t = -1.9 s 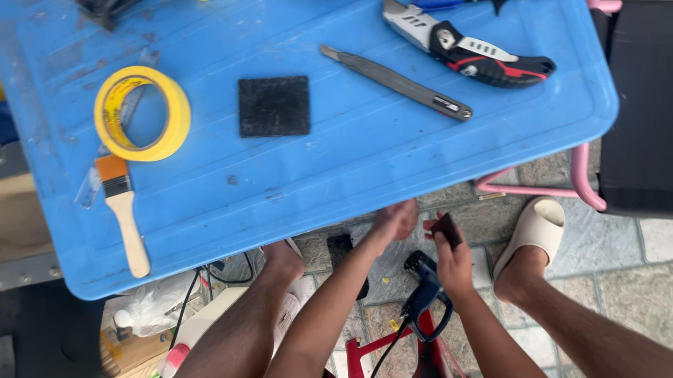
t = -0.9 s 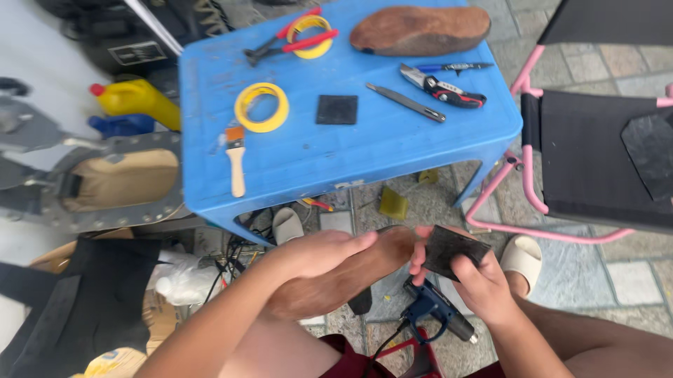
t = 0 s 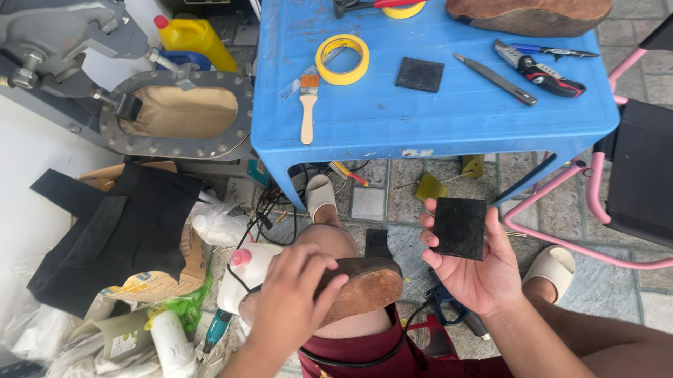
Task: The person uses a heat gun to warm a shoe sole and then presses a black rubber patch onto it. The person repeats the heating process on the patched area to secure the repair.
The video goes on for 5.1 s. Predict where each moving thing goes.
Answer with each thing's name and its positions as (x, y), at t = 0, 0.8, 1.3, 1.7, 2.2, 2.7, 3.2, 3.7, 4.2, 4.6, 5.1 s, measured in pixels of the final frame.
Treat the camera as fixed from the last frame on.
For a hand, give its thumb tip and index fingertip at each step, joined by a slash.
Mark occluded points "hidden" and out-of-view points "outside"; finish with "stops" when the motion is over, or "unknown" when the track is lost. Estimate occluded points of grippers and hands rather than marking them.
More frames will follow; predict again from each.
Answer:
brown leather shoe: (331, 292) (351, 264) stops
black square rubber patch: (460, 228) (426, 261) (423, 257) stops
left hand: (344, 279)/(330, 264) (379, 294)/(378, 235) (384, 293)/(376, 234) stops
right hand: (497, 208)/(431, 203) (416, 290)/(407, 239) (413, 288)/(402, 235) stops

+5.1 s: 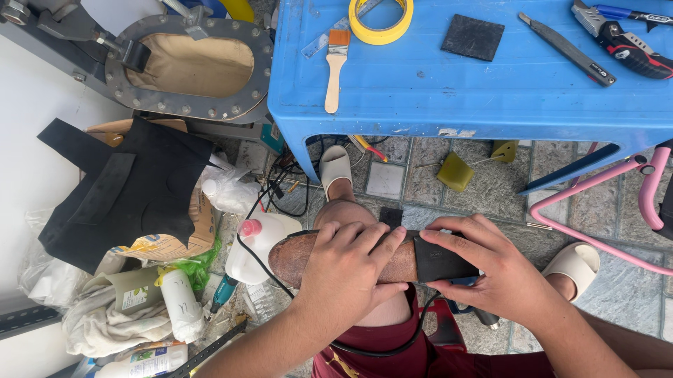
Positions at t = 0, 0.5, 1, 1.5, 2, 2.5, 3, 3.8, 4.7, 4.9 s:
brown leather shoe: (365, 258) (365, 258) (364, 258) (365, 258) (372, 262) (471, 290) (507, 282) (514, 265) (523, 267) (536, 268)
black square rubber patch: (446, 258) (445, 259) (446, 258) (444, 257) (443, 249) (483, 229) (516, 215) (502, 235) (502, 244) (528, 245)
left hand: (403, 295)/(397, 229) (403, 295)/(398, 230) (404, 295)/(397, 230) (403, 296)/(396, 230) (403, 289)/(393, 227) (479, 316)/(467, 275) (520, 294)/(506, 230) (520, 284)/(512, 233) (507, 282)/(500, 236) (517, 276)/(512, 224)
right hand: (434, 288)/(422, 234) (435, 289)/(421, 234) (434, 288)/(423, 234) (431, 289)/(420, 235) (438, 308)/(461, 201) (506, 289)/(465, 235) (504, 273)/(521, 229) (493, 260)/(522, 232) (491, 272)/(525, 233) (536, 261)/(540, 230)

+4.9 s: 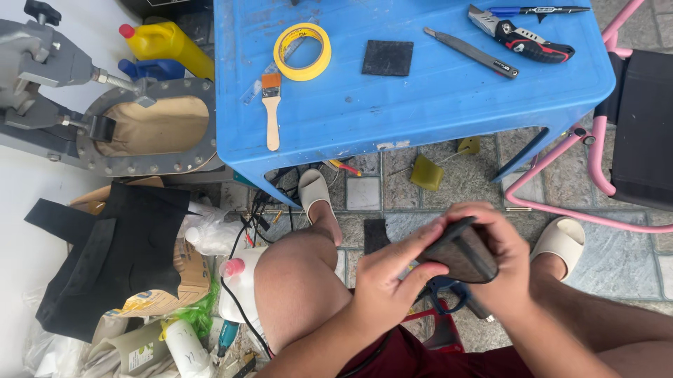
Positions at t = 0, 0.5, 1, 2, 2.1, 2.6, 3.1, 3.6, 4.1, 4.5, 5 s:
brown leather shoe: (457, 255) (404, 228) (420, 239) (379, 182) (377, 182) (332, 165) (399, 180) (424, 193) (427, 192) (436, 191) (425, 185)
black square rubber patch: (447, 235) (438, 167) (425, 179) (343, 171) (347, 173) (326, 160) (386, 171) (406, 172) (425, 173) (440, 174) (419, 167)
dark blue corded heat gun: (450, 292) (450, 292) (450, 292) (430, 267) (424, 268) (419, 279) (458, 252) (485, 261) (472, 255) (481, 252) (469, 247)
left hand: (444, 266)/(431, 219) (416, 258)/(394, 228) (410, 251)/(380, 206) (349, 188)/(336, 187) (349, 191)/(337, 188) (330, 185)/(319, 184) (389, 174)/(384, 168) (403, 165)/(401, 161) (406, 168)/(412, 166) (442, 183)/(436, 176) (428, 190)/(419, 178)
right hand: (453, 249)/(456, 220) (484, 193)/(453, 173) (448, 213)/(444, 187) (426, 267)/(442, 278) (401, 259)/(410, 283) (392, 283)/(427, 282) (454, 269)/(441, 279) (485, 276)/(474, 284) (469, 277)/(461, 283) (472, 273)/(468, 276) (468, 272)/(463, 272)

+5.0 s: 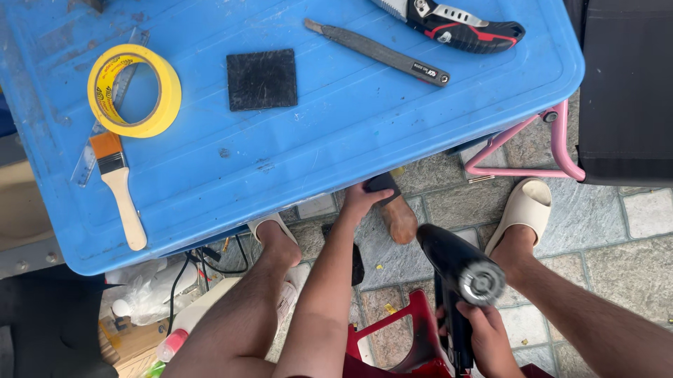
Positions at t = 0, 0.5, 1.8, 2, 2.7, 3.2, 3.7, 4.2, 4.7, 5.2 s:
brown leather shoe: (394, 212) (406, 197) (410, 197) (395, 200) (379, 218) (374, 216) (369, 200) stops
black square rubber patch: (382, 188) hidden (397, 192) hidden hidden hidden (355, 172) stops
dark blue corded heat gun: (460, 271) (473, 263) (495, 250) (461, 236) (453, 249) (429, 238) (385, 217) (370, 225) (333, 218) (331, 219)
long black rubber sole: (355, 260) (355, 260) (355, 260) (355, 260) (355, 260) (355, 260) (321, 265) (327, 227) (334, 227) (334, 227)
left hand: (399, 193)/(387, 172) (390, 162)/(375, 144) (413, 200)/(398, 180) (389, 207)/(384, 196) (365, 182)/(335, 203) (382, 195)/(341, 186) (338, 249)/(312, 250) (331, 231)/(323, 232) outside outside
right hand: (463, 302)/(456, 295) (453, 295)/(452, 289) (467, 270)/(465, 262) (438, 265)/(435, 259) (431, 278)/(431, 271) (414, 273)/(414, 269) (376, 248)/(382, 249) (364, 257)/(371, 254) (338, 238)/(344, 230) (340, 238)/(346, 226)

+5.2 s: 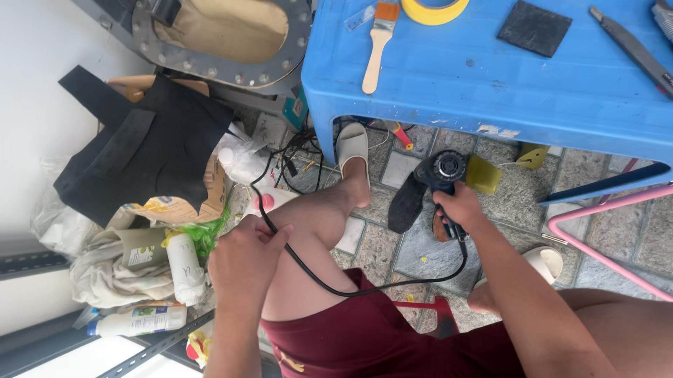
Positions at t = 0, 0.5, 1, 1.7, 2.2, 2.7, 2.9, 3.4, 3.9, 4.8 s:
dark blue corded heat gun: (443, 175) (426, 214) (441, 205) (443, 175) (427, 169) (422, 198) (418, 213) (440, 176) (417, 168) (431, 203)
left hand: (287, 235)/(265, 238) (310, 226)/(307, 216) (389, 193)/(386, 194) (399, 213)/(394, 219) (397, 280)/(386, 278) (345, 295)/(331, 283) (358, 316)/(345, 318) (363, 308)/(363, 302) (363, 305)/(365, 300) (366, 315)/(368, 307)
right hand: (435, 196)/(442, 192) (424, 238)/(426, 237) (432, 229)/(438, 232) (431, 193)/(435, 195) (417, 189)/(423, 187) (413, 220)/(419, 219) (416, 235)/(421, 231) (431, 195)/(439, 186) (413, 189)/(419, 186) (426, 226)/(430, 227)

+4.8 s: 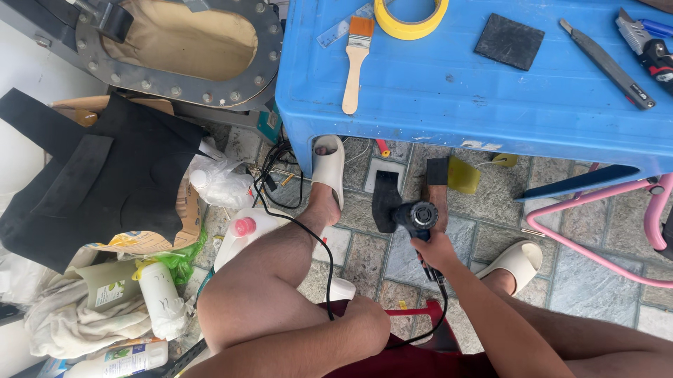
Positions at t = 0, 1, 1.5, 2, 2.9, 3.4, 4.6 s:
dark blue corded heat gun: (415, 219) (405, 229) (425, 192) (399, 180) (442, 236) (432, 230) (410, 230)
left hand: (362, 347)/(363, 337) (359, 346)/(361, 337) (362, 348)/(360, 338) (367, 340)/(367, 335) (315, 366)/(287, 340) (310, 376)/(303, 367) (371, 192)/(374, 183)
right hand: (412, 243)/(417, 243) (406, 254)/(409, 250) (419, 214)/(424, 207) (394, 202)/(399, 198) (435, 254)/(432, 259) (423, 252)/(431, 241) (407, 256)/(416, 254)

